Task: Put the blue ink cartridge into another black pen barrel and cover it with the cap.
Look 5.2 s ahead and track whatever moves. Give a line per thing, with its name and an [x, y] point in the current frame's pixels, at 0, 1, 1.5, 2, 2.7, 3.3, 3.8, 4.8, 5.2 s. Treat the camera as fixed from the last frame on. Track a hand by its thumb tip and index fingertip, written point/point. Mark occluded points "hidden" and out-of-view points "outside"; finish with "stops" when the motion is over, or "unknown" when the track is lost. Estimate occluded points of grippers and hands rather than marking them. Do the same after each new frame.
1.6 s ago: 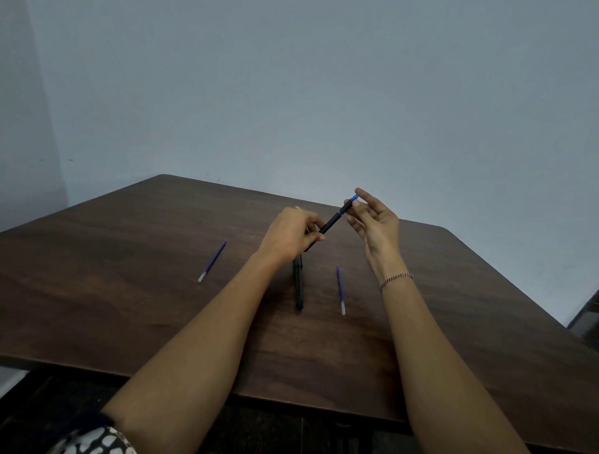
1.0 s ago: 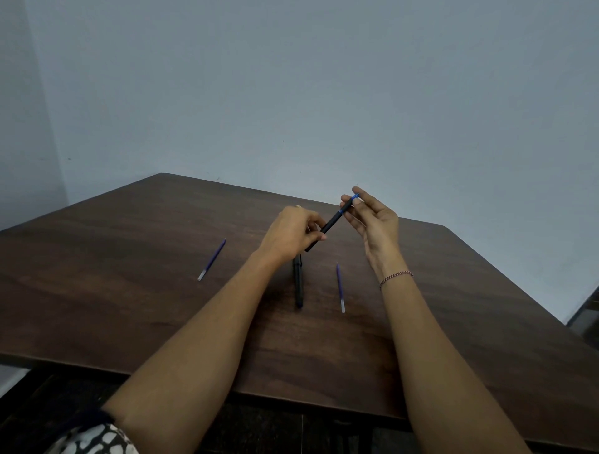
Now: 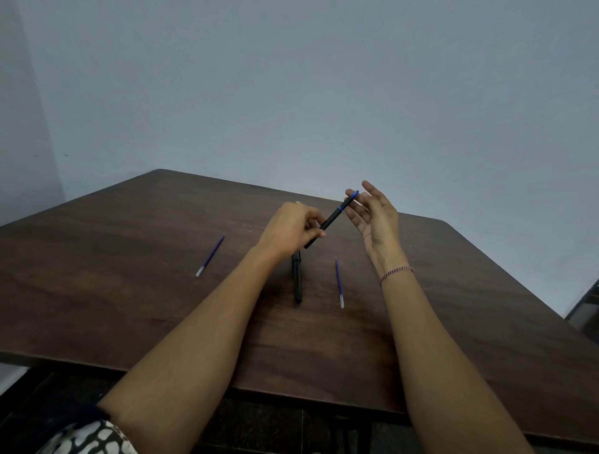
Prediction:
black pen with blue tip: [331, 218] [332, 220] [332, 220] [332, 221] [333, 221] [333, 220] [333, 220] [276, 189] [274, 186]
left hand: [325, 233]/[324, 221] [325, 234]/[325, 222] [325, 235]/[325, 222] [326, 236]/[325, 224] [326, 235]/[326, 224] [326, 235]/[325, 222] [327, 234]/[325, 222] [273, 205]/[267, 196] [270, 204]/[267, 198]
right hand: [362, 193]/[362, 183] [354, 194]/[351, 190] [364, 193]/[354, 189] [354, 196]/[354, 197] [350, 198]/[356, 185] [352, 197]/[362, 184] [353, 197]/[363, 183] [323, 211]/[324, 206] [284, 221]/[280, 217]

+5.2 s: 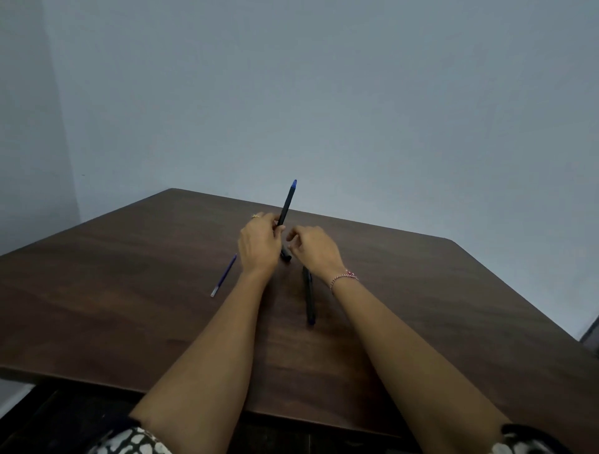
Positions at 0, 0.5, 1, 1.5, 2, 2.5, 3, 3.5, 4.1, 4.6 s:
black pen with blue tip: [285, 208] [288, 207] [317, 226] [326, 232] [326, 232] [324, 227] [330, 228] [338, 238] [374, 254] [439, 312]
black pen cap with blue clip: [285, 256] [315, 227] [358, 220] [371, 212] [350, 216] [341, 213] [346, 217] [356, 227] [378, 236] [392, 255]
left hand: [281, 225]/[278, 219] [282, 224]/[281, 217] [307, 238]/[308, 229] [313, 244]/[314, 235] [314, 244]/[314, 235] [315, 237]/[313, 233] [311, 235]/[313, 232] [333, 246]/[332, 236] [380, 282]/[378, 256] [470, 340]/[433, 290]
right hand: [294, 241]/[290, 237] [315, 229]/[307, 211] [352, 218]/[362, 210] [371, 210]/[378, 203] [349, 212]/[355, 204] [311, 236]/[349, 202] [314, 235]/[349, 209] [339, 233]/[357, 216] [371, 240]/[370, 233] [432, 253]/[429, 280]

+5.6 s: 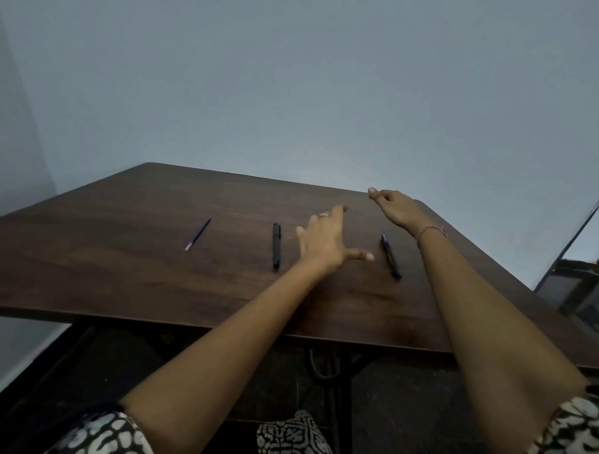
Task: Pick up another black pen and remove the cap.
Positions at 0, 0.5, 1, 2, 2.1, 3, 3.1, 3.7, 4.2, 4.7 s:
black pen barrel: [276, 256] [276, 256] [274, 251] [310, 217] [312, 216] [293, 206] [294, 207] [284, 192] [295, 208] [298, 208]
black pen cap with blue clip: [277, 231] [277, 231] [277, 232] [312, 176] [311, 175] [284, 164] [285, 164] [267, 155] [257, 177] [267, 225]
black pen grip section with blue tip: hidden hidden hidden hidden hidden hidden hidden hidden [279, 183] [285, 171]
left hand: [377, 253]/[346, 207] [288, 262]/[271, 224] [284, 266]/[270, 227] [309, 179]/[319, 188] [308, 179]/[316, 186] [286, 168]/[297, 167] [287, 170]/[301, 169] [274, 162]/[282, 165] [262, 180]/[253, 175] [281, 217]/[265, 204]
right hand: [370, 187]/[375, 204] [287, 207]/[284, 205] [287, 222]/[274, 214] [306, 183]/[323, 155] [305, 184]/[321, 156] [291, 191]/[285, 199] [290, 190]/[284, 197] [282, 190]/[278, 194] [288, 196]/[291, 204] [289, 189]/[289, 194]

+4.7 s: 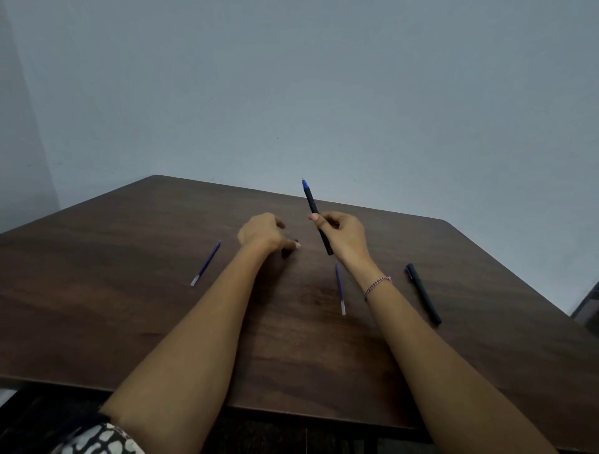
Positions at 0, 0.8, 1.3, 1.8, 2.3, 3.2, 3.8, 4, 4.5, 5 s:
left hand: [300, 241]/[282, 225] [304, 192]/[314, 190] [301, 186]/[307, 185] [306, 191]/[305, 182] [305, 189]/[303, 183] [297, 182]/[307, 186] [305, 186]/[302, 186] [295, 189]/[312, 189] [306, 192]/[301, 191] [300, 197]/[309, 194]
right hand: [312, 212]/[310, 217] [313, 212]/[302, 221] [303, 216]/[306, 222] [303, 217]/[306, 221] [303, 217]/[306, 220] [303, 219]/[306, 220] [303, 219]/[305, 221] [304, 218]/[307, 222] [301, 221]/[304, 221] [302, 223]/[306, 221]

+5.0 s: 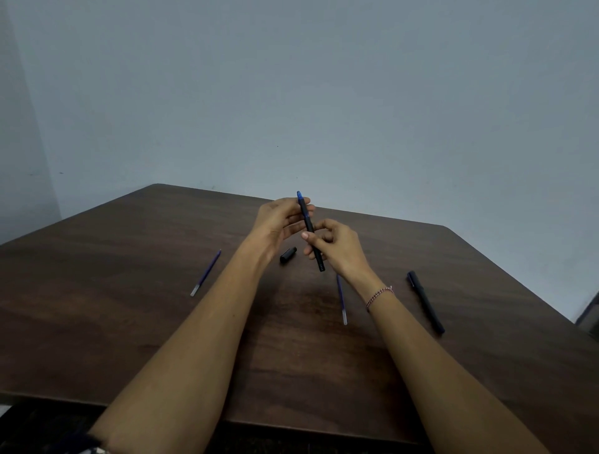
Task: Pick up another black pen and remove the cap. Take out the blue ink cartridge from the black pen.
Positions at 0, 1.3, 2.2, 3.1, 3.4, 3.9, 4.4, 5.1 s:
black pen barrel: [316, 251] [312, 251] [319, 224] [315, 238] [314, 241] [311, 246] [307, 253] [308, 256]
black pen grip section with blue tip: [302, 205] [274, 194] [273, 248] [277, 255] stops
blue ink cartridge: hidden [292, 217] [332, 193] [312, 205] [309, 209] [304, 213] [294, 212] [276, 204]
left hand: [300, 206]/[309, 202] [277, 188]/[266, 188] [281, 236]/[270, 236] [293, 199]/[294, 200] [306, 203]/[305, 205] [301, 201]/[300, 203] [290, 196]/[290, 197] [264, 190]/[265, 191]
right hand: [302, 231]/[306, 229] [297, 240]/[298, 224] [314, 212]/[327, 210] [306, 224]/[314, 223] [306, 228]/[312, 227] [302, 234]/[308, 232] [297, 243]/[301, 239] [296, 245]/[299, 244]

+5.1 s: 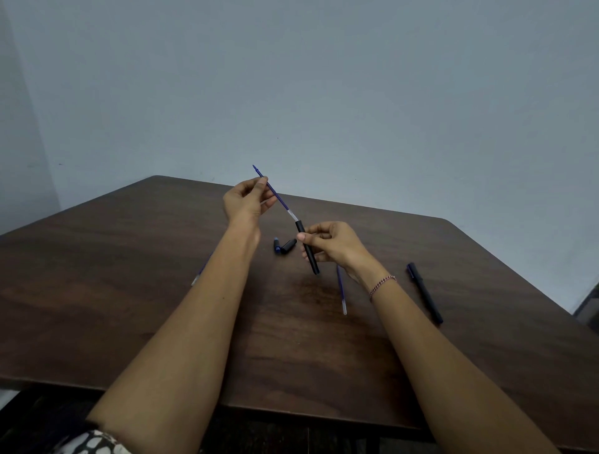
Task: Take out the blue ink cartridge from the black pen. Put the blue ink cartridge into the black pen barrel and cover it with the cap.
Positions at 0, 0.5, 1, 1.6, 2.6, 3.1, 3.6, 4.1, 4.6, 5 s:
black pen barrel: [308, 247] [311, 244] [330, 220] [333, 217] [344, 217] [331, 223] [322, 227] stops
blue ink cartridge: [276, 195] [269, 195] [258, 213] [198, 250] [202, 263] stops
blue ink cartridge: [341, 288] [341, 288] [341, 288] [341, 288] [341, 288] [341, 288] [341, 288] [340, 289] [346, 284] [348, 238]
left hand: [265, 180]/[265, 181] [260, 181]/[258, 182] [257, 196]/[255, 197] [210, 232]/[203, 235] [295, 196]/[285, 185] [333, 231]/[325, 218] [327, 235]/[317, 227] stops
right hand: [297, 236]/[299, 235] [302, 232]/[307, 230] [324, 206]/[330, 207] [326, 202]/[333, 202] [339, 202]/[344, 204] [326, 209]/[333, 208] [334, 241]/[352, 251] [329, 274]/[345, 279] [335, 266]/[345, 275] [347, 225]/[350, 232]

